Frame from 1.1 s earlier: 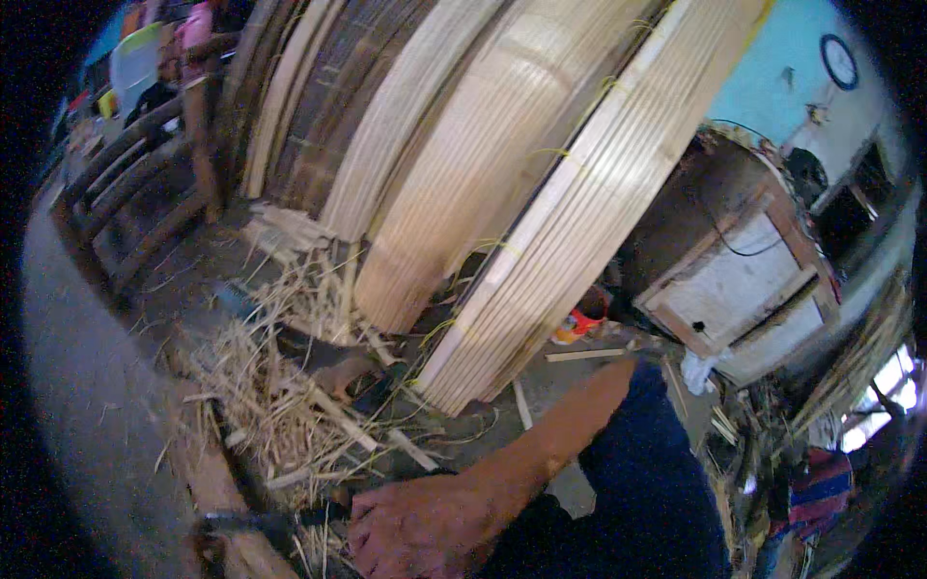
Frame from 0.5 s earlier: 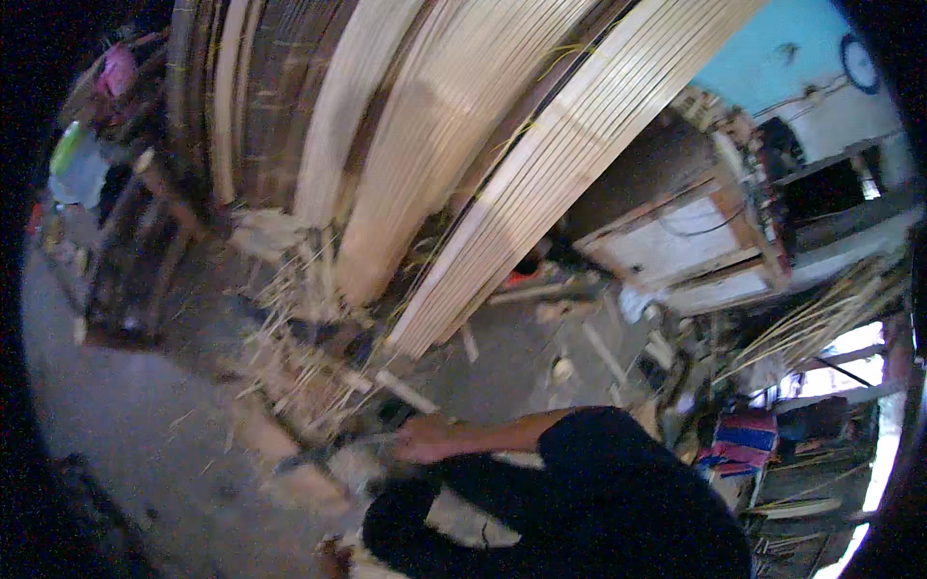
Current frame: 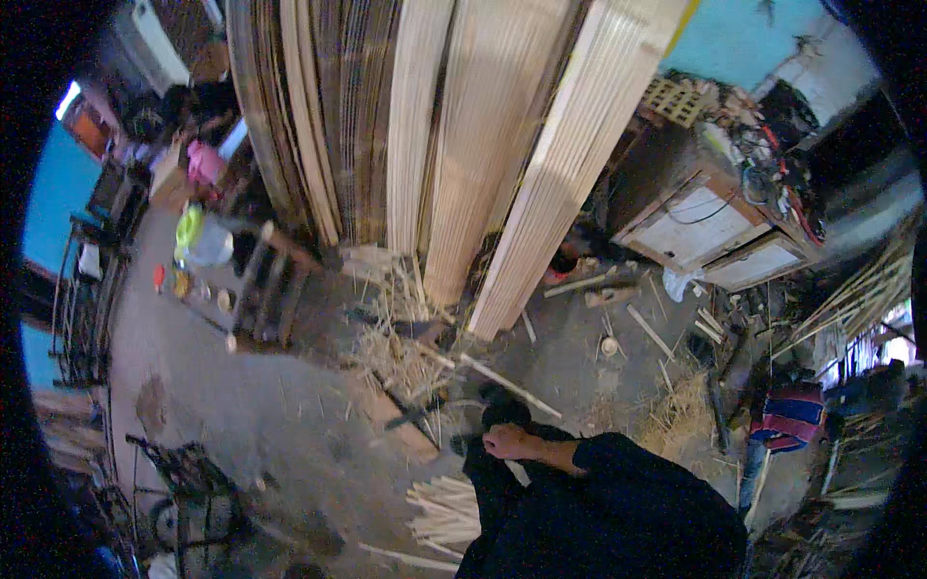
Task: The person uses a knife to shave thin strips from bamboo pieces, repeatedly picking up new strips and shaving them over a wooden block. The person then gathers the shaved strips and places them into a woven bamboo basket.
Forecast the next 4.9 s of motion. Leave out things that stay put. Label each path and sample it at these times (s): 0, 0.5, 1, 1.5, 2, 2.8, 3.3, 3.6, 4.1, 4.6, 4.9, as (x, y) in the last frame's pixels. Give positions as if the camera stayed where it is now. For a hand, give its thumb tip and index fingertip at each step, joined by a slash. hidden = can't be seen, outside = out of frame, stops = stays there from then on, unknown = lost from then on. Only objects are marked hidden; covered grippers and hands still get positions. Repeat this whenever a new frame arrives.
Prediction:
woven bamboo lattice panel: (672, 100) (672, 100) (672, 100) (680, 66) (648, 111) outside outside outside outside (486, 552) (465, 515)
left hand: (331, 438)/(316, 423) (224, 277)/(205, 263) (486, 231)/(472, 225) (517, 304)/(504, 304) (581, 405)/(571, 405) outside outside outside outside (501, 566)/(507, 568) (482, 528)/(482, 529)
right hand: (486, 446)/(489, 440) (611, 205)/(613, 205) (686, 142)/(684, 141) (696, 101)/(699, 101) (680, 110)/(672, 101) (503, 521)/(499, 514) outside/(413, 571) (418, 572)/(428, 561) (428, 552)/(442, 545) (505, 524)/(519, 522) (497, 482)/(504, 477)

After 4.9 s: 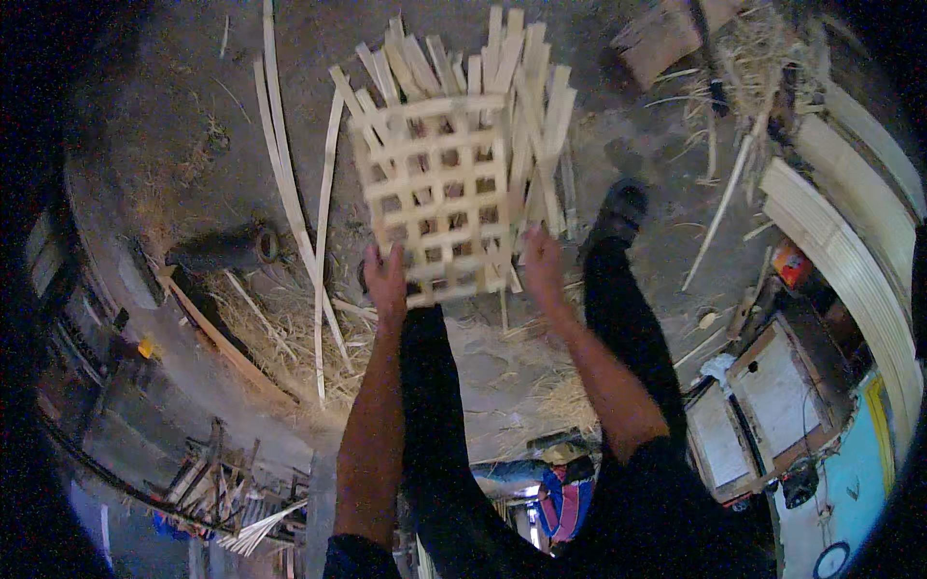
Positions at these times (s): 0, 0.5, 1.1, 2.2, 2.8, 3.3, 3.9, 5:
woven bamboo lattice panel: (437, 198) (462, 180) (474, 181) (460, 204) (431, 221) (432, 220) (400, 246) (369, 409)
bundle of shaved bamboo strips: (478, 123) (478, 123) (464, 136) (444, 146) (424, 167) (420, 166) (415, 159) (303, 257)
left hand: (406, 243)/(395, 238) (419, 183)/(403, 184) (408, 186)/(426, 178) (393, 175)/(423, 171) (392, 182)/(421, 169) (389, 188)/(416, 172) (403, 199)/(431, 190) (436, 332)/(463, 300)
right hand: (531, 234)/(536, 238) (543, 172)/(558, 166) (532, 151)/(518, 153) (478, 196)/(499, 172) (437, 195)/(478, 164) (440, 178)/(473, 173) (434, 198)/(456, 176) (419, 368)/(480, 257)

